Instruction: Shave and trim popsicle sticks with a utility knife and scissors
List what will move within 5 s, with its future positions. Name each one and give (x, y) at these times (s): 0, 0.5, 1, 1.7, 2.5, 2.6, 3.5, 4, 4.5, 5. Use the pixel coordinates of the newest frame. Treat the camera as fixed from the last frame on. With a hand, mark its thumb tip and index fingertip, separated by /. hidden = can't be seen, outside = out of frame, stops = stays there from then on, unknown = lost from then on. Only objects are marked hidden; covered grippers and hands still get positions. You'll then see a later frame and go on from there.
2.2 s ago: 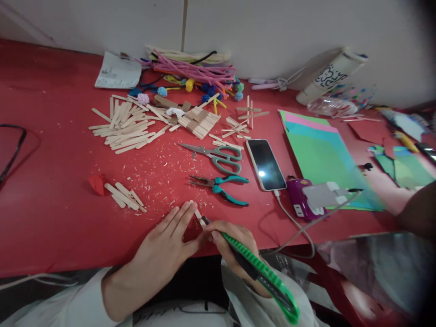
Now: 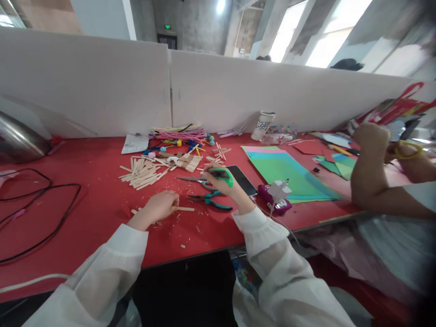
green utility knife: (218, 174) (197, 181) (194, 186) (188, 194) (182, 196) (182, 196) (198, 166) (200, 163) (198, 187) (198, 189)
wooden popsicle stick: (183, 209) (175, 205) (178, 201) (175, 172) (185, 178) (185, 178) (182, 179) (179, 178) (181, 180) (182, 181)
left hand: (182, 208)/(181, 201) (176, 183)/(173, 182) (172, 200)/(171, 200) (175, 175)/(173, 178) (180, 175)/(182, 188) (181, 176)/(179, 188) (182, 176)/(179, 185) (179, 177)/(178, 187) stops
right hand: (203, 173)/(204, 173) (189, 173)/(188, 168) unknown

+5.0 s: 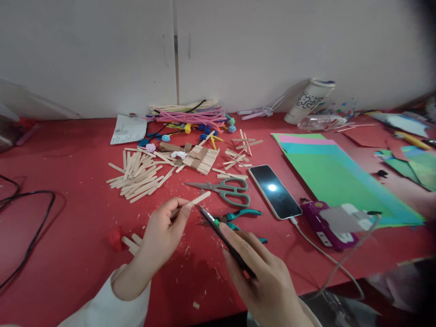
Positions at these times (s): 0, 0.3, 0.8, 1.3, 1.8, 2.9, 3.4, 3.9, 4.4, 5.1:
green utility knife: (227, 241) (225, 240) (275, 260) (359, 319) (276, 309) (269, 299) (264, 294) (253, 302) (276, 303) (266, 305)
wooden popsicle stick: (194, 202) (195, 203) (207, 245) (206, 245) (208, 247) (210, 249) stops
left hand: (191, 205)/(191, 214) (192, 205)/(190, 217) (199, 237)/(197, 248) (197, 265)/(199, 246) (211, 292)/(204, 256) (221, 307)/(207, 260) (219, 304)/(207, 262) (214, 301)/(207, 261) (216, 296)/(207, 258) (219, 294)/(209, 260)
right hand: (232, 249)/(216, 226) (230, 248)/(215, 225) (275, 275)/(266, 240) (326, 302)/(312, 263) (239, 276)/(232, 263) (224, 258)/(218, 253) (222, 257)/(215, 255) (215, 258)/(208, 261) (225, 258)/(220, 255) (219, 258)/(214, 258)

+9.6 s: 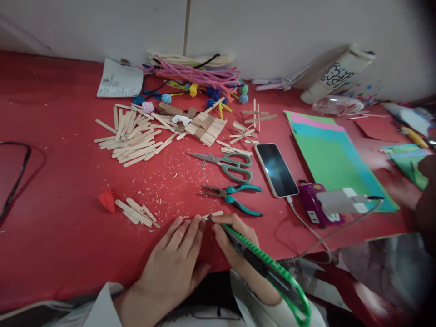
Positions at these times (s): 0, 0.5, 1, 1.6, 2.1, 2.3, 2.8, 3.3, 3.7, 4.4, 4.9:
green utility knife: (262, 263) (259, 267) (264, 265) (275, 275) (232, 191) (227, 178) (202, 184) stops
wooden popsicle stick: (207, 217) (207, 217) (208, 217) (199, 212) (200, 213) (196, 212) (174, 137) (176, 137) (174, 134) (188, 142) (199, 150)
gray-green handled scissors: (225, 163) (225, 163) (225, 163) (225, 163) (225, 163) (225, 163) (225, 163) (228, 166) (277, 147) (276, 233) (249, 237)
left hand: (210, 256)/(204, 225) (210, 255)/(203, 226) (209, 256)/(204, 226) (198, 250)/(195, 222) (191, 220)/(187, 216) (196, 211)/(189, 206) (176, 137)/(173, 132) (176, 138)/(174, 134) (173, 138)/(171, 135) (196, 155)/(185, 157) (203, 165)/(192, 165)
right hand: (216, 224)/(212, 224) (215, 225)/(211, 227) (217, 225)/(212, 225) (237, 227)/(239, 220) (230, 178)/(226, 162) (222, 168)/(225, 154) (204, 164)/(198, 147) (226, 164)/(225, 155) (266, 154)/(247, 138) (271, 226)/(238, 211) (243, 237)/(215, 218)

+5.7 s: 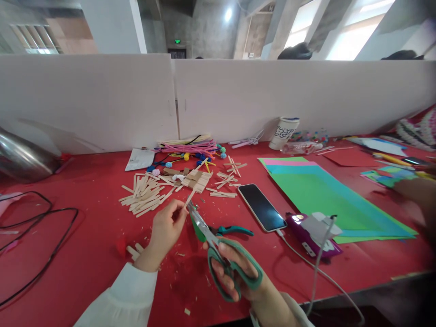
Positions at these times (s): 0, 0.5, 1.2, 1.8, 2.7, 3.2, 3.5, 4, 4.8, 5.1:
wooden popsicle stick: (189, 199) (192, 203) (191, 205) (182, 198) (187, 200) (185, 201) (186, 202) (184, 201) (202, 239) (201, 232)
gray-green handled scissors: (219, 253) (239, 235) (231, 217) (213, 233) (214, 237) (216, 238) (216, 236) (217, 234) (227, 229) (220, 235)
left hand: (187, 210)/(186, 212) (190, 208)/(185, 213) (191, 209)/(190, 214) (186, 205)/(184, 207) (179, 208)/(184, 207) (180, 207)/(183, 211) (179, 207)/(183, 209) (181, 207)/(182, 210) (198, 232)/(194, 236) (206, 225)/(201, 237)
right hand: (217, 244)/(204, 249) (225, 234)/(226, 224) (228, 214)/(219, 214) (219, 236)/(200, 244) (220, 231)/(204, 248) (222, 233)/(202, 250) (222, 230)/(205, 248) (225, 230)/(207, 244) (210, 237)/(214, 227) (199, 247)/(207, 232)

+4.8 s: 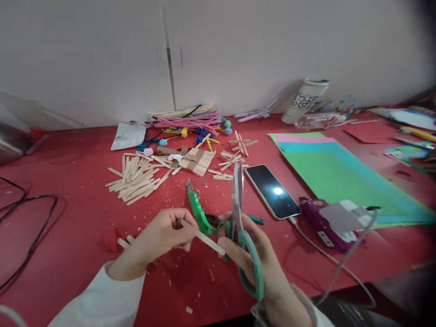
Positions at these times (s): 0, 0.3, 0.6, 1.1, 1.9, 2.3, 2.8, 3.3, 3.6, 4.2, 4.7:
wooden popsicle stick: (205, 239) (204, 231) (209, 243) (213, 234) (183, 193) stops
gray-green handled scissors: (240, 232) (230, 240) (247, 223) (255, 218) (217, 253) (223, 250) (224, 250) (223, 250) (223, 250) (223, 249) (221, 252)
left hand: (200, 230)/(195, 235) (210, 223)/(204, 236) (213, 240)/(209, 256) (212, 241)/(207, 251) (179, 201)/(184, 205) (178, 201)/(183, 202) (176, 201)/(182, 199) (179, 201)/(183, 208) (178, 202)/(183, 202) (181, 201)/(184, 205) (181, 200)/(183, 206)
right hand: (216, 239)/(219, 222) (202, 252)/(211, 229) (222, 229)/(228, 216) (232, 220)/(235, 212) (224, 241)/(202, 263) (232, 236)/(204, 257) (229, 233)/(203, 256) (226, 234)/(203, 254) (227, 232)/(205, 258) (226, 237)/(203, 252) (225, 240)/(204, 256)

